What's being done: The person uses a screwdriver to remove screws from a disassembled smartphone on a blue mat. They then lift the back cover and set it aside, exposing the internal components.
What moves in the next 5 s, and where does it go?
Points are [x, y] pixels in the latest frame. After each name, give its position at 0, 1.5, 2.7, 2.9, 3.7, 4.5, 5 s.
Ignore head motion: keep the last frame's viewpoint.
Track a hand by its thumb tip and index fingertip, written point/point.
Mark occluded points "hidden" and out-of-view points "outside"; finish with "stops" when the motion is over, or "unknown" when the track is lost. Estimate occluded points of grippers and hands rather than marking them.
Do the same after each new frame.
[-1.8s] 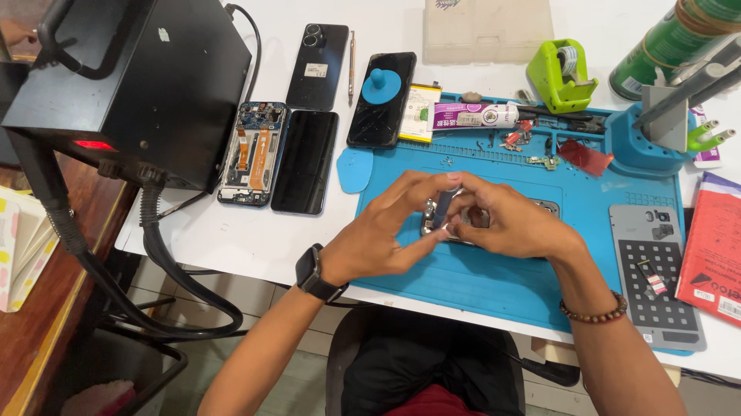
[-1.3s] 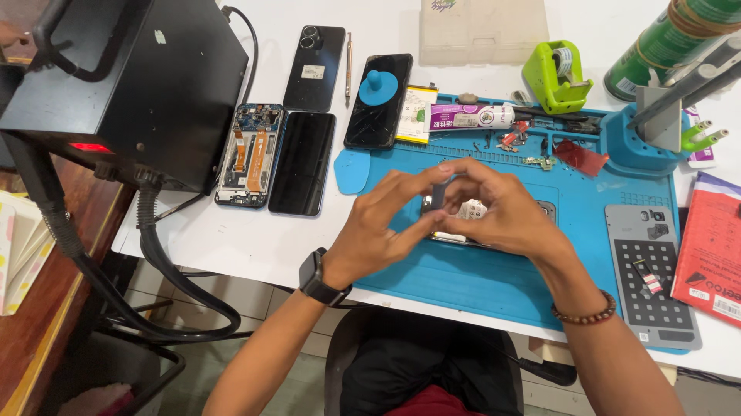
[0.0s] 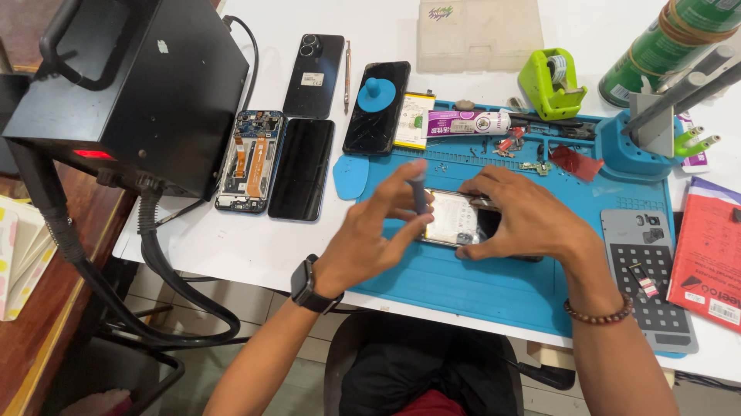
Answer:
grey precision screwdriver: [419, 196] [435, 99] [461, 128] [468, 128] [490, 151] [501, 154] [494, 147]
opened smartphone with exposed battery: [472, 224] [443, 209] stops
left hand: [428, 223]/[419, 159] [457, 122]/[413, 50] [481, 155]/[443, 85] [480, 158]/[452, 84] [484, 178]/[499, 111] [500, 178]/[515, 126] [499, 169]/[512, 109]
right hand: [466, 257]/[461, 194] [489, 168]/[496, 157] [496, 182]/[507, 162] [496, 185]/[507, 163] [496, 192]/[501, 174] [486, 182]/[517, 132] [476, 201]/[500, 139]

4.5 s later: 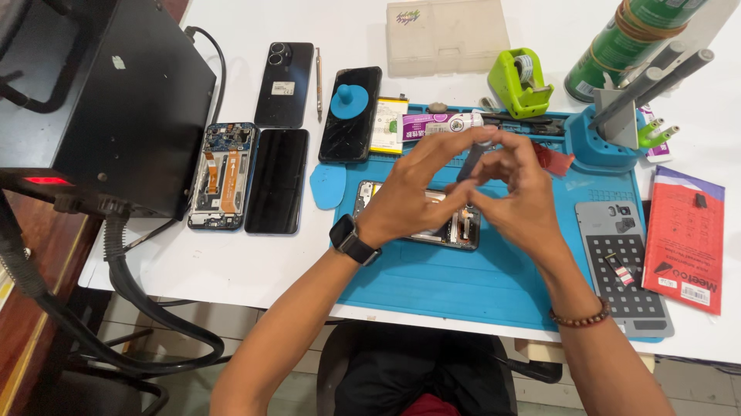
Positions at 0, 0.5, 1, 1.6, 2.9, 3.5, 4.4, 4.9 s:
grey precision screwdriver: [470, 164] [463, 157] [465, 160] [406, 117] [381, 121] [418, 132] [433, 161] [437, 175]
opened smartphone with exposed battery: [421, 215] [421, 215] [419, 214] [403, 221] stops
left hand: [470, 187]/[481, 137] [469, 177]/[478, 118] [468, 188]/[480, 126] [423, 149]/[392, 73] [405, 146]/[353, 79] [440, 160]/[396, 91] [440, 194]/[430, 119] [440, 205]/[441, 137]
right hand: [458, 189]/[485, 138] [450, 209]/[470, 146] [456, 259]/[465, 172] [445, 263]/[444, 168] [460, 176]/[466, 163] [452, 189]/[460, 157] [454, 216]/[449, 181] [452, 220]/[448, 186]

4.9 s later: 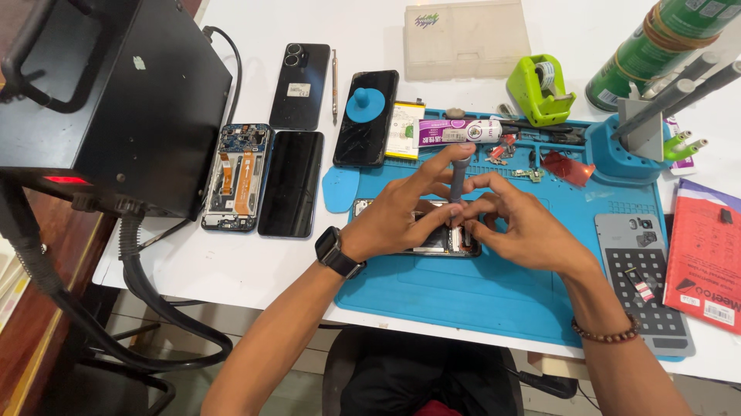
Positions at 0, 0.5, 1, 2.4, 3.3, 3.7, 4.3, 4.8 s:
grey precision screwdriver: [457, 183] [461, 191] [467, 197] [455, 166] [598, 176] [393, 135] [391, 145] [398, 145]
left hand: [458, 212]/[464, 144] [461, 216]/[477, 154] [454, 209]/[479, 175] [469, 194]/[451, 121] [602, 212]/[601, 140] [414, 150]/[367, 90] [415, 161]/[368, 107] [424, 165]/[371, 102]
right hand: [468, 227]/[466, 192] [464, 221]/[463, 169] [456, 216]/[462, 165] [585, 114]/[582, 137] [646, 160]/[629, 166] [449, 182]/[447, 172] [448, 181]/[450, 178] [467, 199]/[470, 187]

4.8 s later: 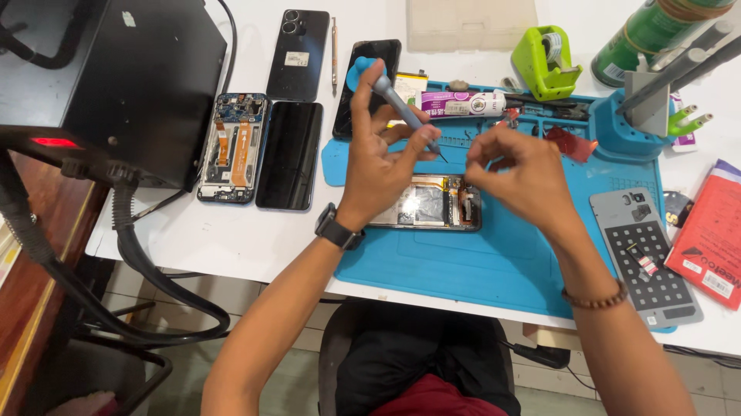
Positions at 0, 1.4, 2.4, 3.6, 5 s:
grey precision screwdriver: [404, 112] [465, 147] [499, 134] [500, 147] [474, 122]
left hand: [430, 133]/[378, 65] [484, 179]/[454, 102] [503, 166]/[513, 95] [499, 168]/[520, 105] [486, 156]/[469, 77]
right hand: [471, 171]/[475, 159] [484, 204]/[495, 179] [500, 188]/[508, 160] stops

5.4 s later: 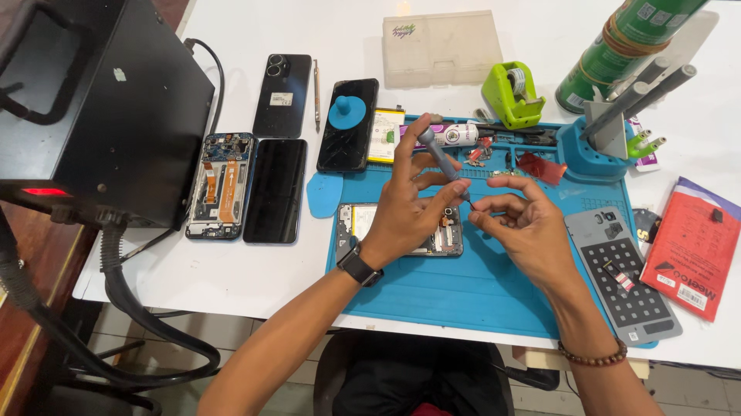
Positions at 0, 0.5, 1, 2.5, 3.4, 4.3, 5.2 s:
grey precision screwdriver: [443, 162] [448, 166] [448, 168] [471, 211] [472, 204] [460, 174] [358, 121]
left hand: [461, 189]/[425, 118] [464, 191]/[431, 120] [462, 193]/[431, 121] [465, 229]/[496, 176] [473, 227]/[494, 164] [465, 203]/[465, 133] [382, 141]/[331, 80]
right hand: [476, 218]/[490, 185] [477, 217]/[490, 191] [478, 215]/[492, 191] [485, 229]/[486, 190] [473, 247]/[481, 189] [447, 266]/[472, 184] [419, 186]/[417, 178]

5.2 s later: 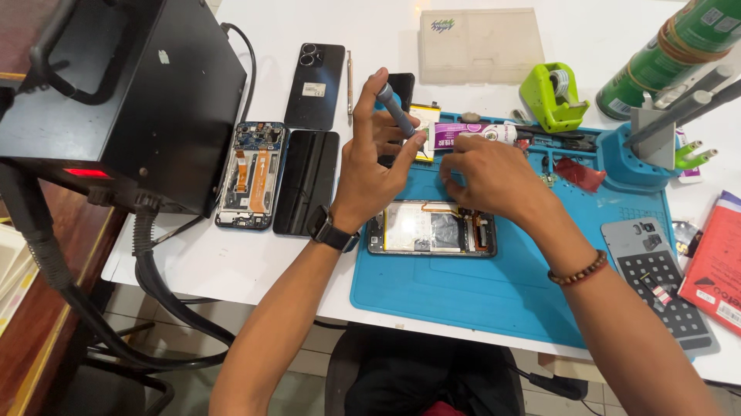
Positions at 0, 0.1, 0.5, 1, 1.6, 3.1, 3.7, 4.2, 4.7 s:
grey precision screwdriver: [399, 117] [402, 120] [410, 124] [448, 155] [454, 160] [492, 226] [487, 219] [491, 222] [480, 198]
left hand: [421, 139]/[376, 73] [424, 140]/[378, 74] [433, 147]/[379, 75] [468, 183]/[427, 103] [470, 190]/[440, 113] [483, 250]/[515, 198] [477, 236]/[515, 194] [484, 243]/[520, 199] [477, 225]/[490, 157]
right hand: [451, 185]/[449, 177] [450, 189]/[451, 177] [476, 189]/[490, 181] [485, 209]/[491, 192] [485, 209]/[491, 190] [491, 252]/[486, 207] [472, 256]/[482, 181] [471, 267]/[473, 187] [503, 221]/[501, 190]

